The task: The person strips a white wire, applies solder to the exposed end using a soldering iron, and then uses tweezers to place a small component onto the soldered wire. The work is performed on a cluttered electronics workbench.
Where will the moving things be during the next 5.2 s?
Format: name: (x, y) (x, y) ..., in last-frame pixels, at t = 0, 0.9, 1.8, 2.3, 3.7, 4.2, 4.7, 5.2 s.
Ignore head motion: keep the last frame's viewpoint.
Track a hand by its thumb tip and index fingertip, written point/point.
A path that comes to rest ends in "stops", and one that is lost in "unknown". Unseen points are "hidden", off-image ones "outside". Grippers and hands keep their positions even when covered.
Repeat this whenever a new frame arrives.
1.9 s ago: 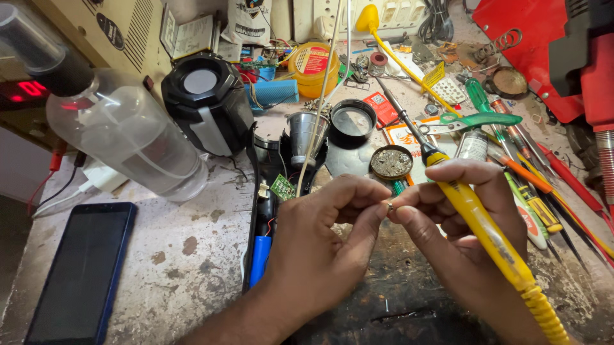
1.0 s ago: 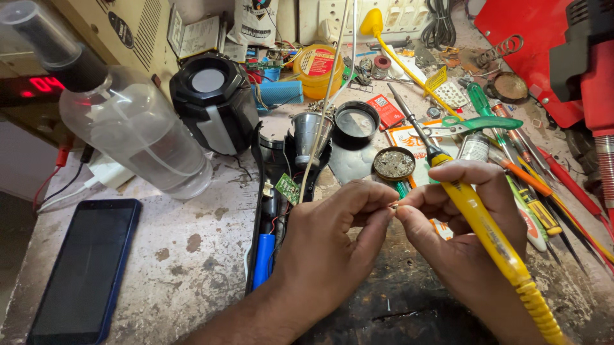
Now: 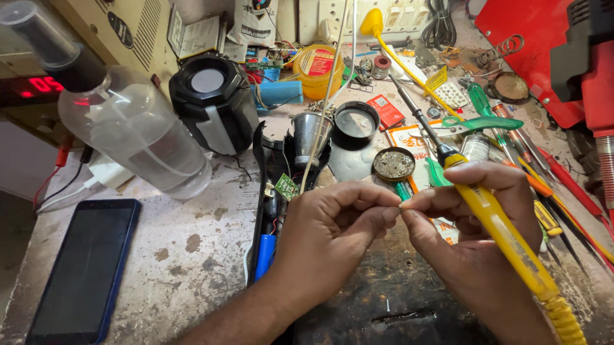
yellow soldering iron: (475, 195) (471, 198) (474, 203) (495, 194) (554, 287) (553, 280) (560, 270) (559, 264)
tiny metal component: (400, 208) (395, 203) (395, 202) (389, 198) (385, 195) (385, 197) stops
left hand: (393, 212)/(399, 207) (387, 210)/(392, 201) (386, 208)/(389, 198) (382, 205)/(385, 197) (378, 205)/(379, 193) (378, 206)/(381, 195) stops
right hand: (409, 218)/(455, 173) (409, 218)/(452, 181) (409, 219)/(459, 182) (457, 204)/(487, 174) (600, 297)/(554, 288) (602, 301)/(571, 283) (608, 287)/(566, 269) (607, 285)/(559, 272)

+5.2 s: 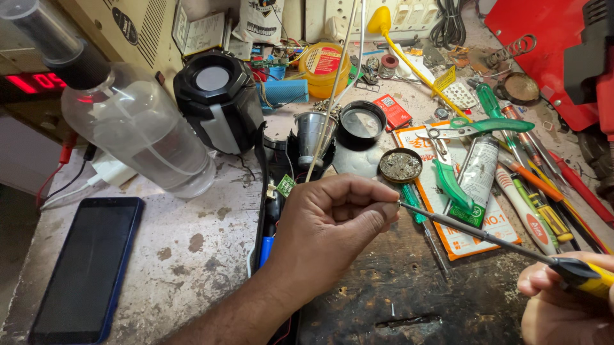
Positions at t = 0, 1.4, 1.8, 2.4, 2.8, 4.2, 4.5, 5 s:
yellow soldering iron: (572, 271) (571, 252) (570, 251) (566, 248) (567, 249) (510, 214) (506, 214) (500, 217)
tiny metal component: (399, 202) (405, 208) (406, 211) (407, 212) (407, 212) (433, 232) (432, 234) (427, 235)
left hand: (389, 212)/(392, 201) (388, 212)/(396, 205) (391, 215)/(397, 207) (392, 217)/(398, 209) (392, 217)/(398, 209) (413, 234)/(417, 206) (417, 239)/(417, 206) (416, 244)/(410, 211)
right hand: outside/(572, 279) outside/(571, 269) (610, 263)/(570, 268) (606, 257)/(567, 263) (608, 258)/(565, 265) (441, 241)/(500, 215) (445, 241)/(503, 216) (434, 248)/(494, 221)

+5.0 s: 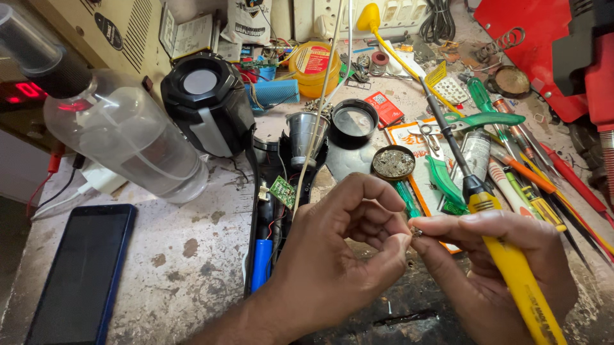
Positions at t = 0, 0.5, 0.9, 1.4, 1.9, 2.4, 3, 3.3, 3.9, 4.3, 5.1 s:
yellow soldering iron: (487, 211) (481, 217) (475, 220) (499, 212) (500, 211) (496, 204) (490, 203) (483, 200) (478, 205) (442, 235) outside
tiny metal component: (415, 232) (414, 237) (411, 237) (424, 237) (420, 234) (420, 237) (420, 237) (418, 232) (410, 235) (377, 233) hidden
left hand: (405, 242)/(397, 209) (401, 250)/(401, 208) (405, 254)/(405, 204) (417, 240)/(419, 228) (410, 248)/(408, 236) (411, 249)/(411, 237) (409, 249)/(408, 234) (403, 242)/(411, 239) (397, 233)/(401, 242) (370, 231)/(363, 233) (366, 224)/(358, 234)
right hand: (424, 244)/(482, 215) (417, 251)/(472, 222) (415, 246)/(465, 225) (441, 246)/(496, 216) (437, 246)/(495, 209) (440, 240)/(491, 202) (439, 238)/(483, 201) (437, 237)/(474, 199) (434, 235)/(465, 201) (411, 249)/(424, 220) outside

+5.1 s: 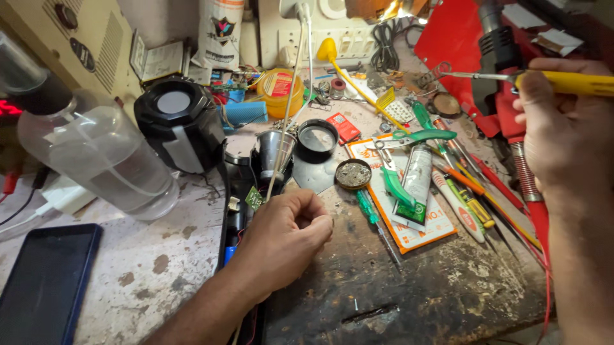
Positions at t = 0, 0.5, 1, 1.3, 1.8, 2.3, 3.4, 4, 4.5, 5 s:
yellow soldering iron: (547, 81) (478, 74) (485, 87) stops
tiny metal component: hidden hidden (334, 210) (338, 210) hidden hidden (347, 210) stops
black tweezers: (499, 218) (499, 218) (499, 218) (499, 218) (499, 218) (486, 207) (420, 234) (383, 232) (384, 236) (387, 236)
left hand: (326, 222)/(320, 231) (327, 216)/(328, 202) (327, 212)/(336, 209) (331, 212)/(340, 209) (332, 212)/(340, 208) (334, 218)/(344, 205) (343, 215)/(347, 208) (350, 218)/(350, 217) stops
right hand: (528, 79)/(541, 71) (451, 76)/(466, 67) (455, 153)/(465, 130) (486, 167)/(485, 155) (500, 202)/(498, 190) (482, 205)/(487, 192) (396, 224)/(394, 211) (383, 236)/(383, 213) (364, 246)/(402, 237) (371, 254)/(404, 243)

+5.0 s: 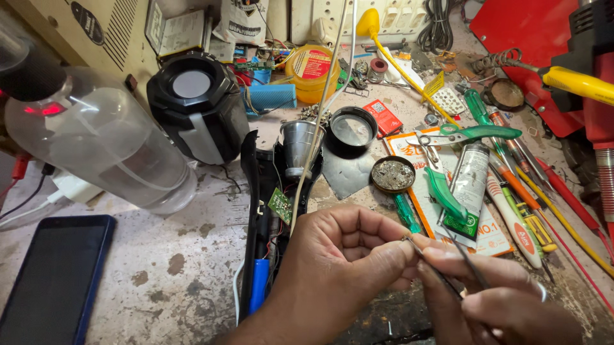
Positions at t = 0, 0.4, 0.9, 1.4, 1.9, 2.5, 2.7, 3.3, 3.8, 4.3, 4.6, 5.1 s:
tiny metal component: (406, 240) (406, 240) (403, 239) (410, 242) (412, 244) (417, 246) (414, 244) (397, 233) (387, 219) (380, 216) (382, 213) (377, 209)
black tweezers: (465, 285) (479, 289) (473, 290) (475, 291) (479, 290) (511, 285) (514, 269) (541, 223) (574, 197) hidden hidden hidden
left hand: (406, 247)/(404, 244) (404, 247)/(404, 244) (403, 247)/(400, 243) (408, 252)/(409, 247) (411, 254)/(412, 247) (413, 257)/(416, 249) (409, 254)/(417, 245) (391, 236)/(393, 235) (379, 225)/(388, 217) (373, 218)/(379, 211) (374, 216)/(379, 211) (371, 211)/(377, 206)
right hand: (428, 291)/(480, 290) (429, 273)/(493, 271) (424, 275)/(480, 276) (440, 289)/(487, 282) (456, 299)/(493, 281) (462, 261)/(438, 236) (466, 257)/(536, 243) (479, 241)/(518, 198) (570, 231)/(579, 214) (507, 198)/(510, 181) (464, 105)/(456, 96) (432, 129)/(427, 116)

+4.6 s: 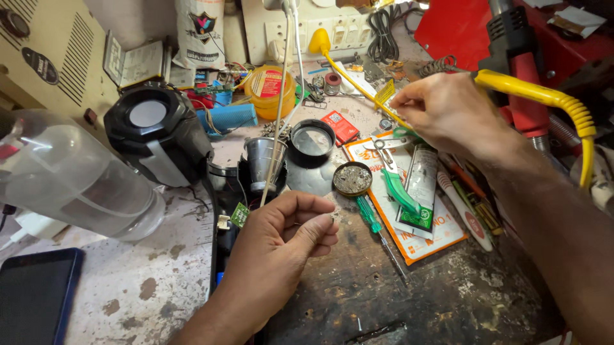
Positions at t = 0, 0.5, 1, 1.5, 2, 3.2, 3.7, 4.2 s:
right hand: (400, 112)/(395, 105) (380, 135)/(375, 124) (366, 136)/(367, 125) (372, 132)/(369, 122) (377, 93)/(383, 96) (349, 221)/(342, 203) (355, 231)/(350, 211) (354, 233)/(348, 213)

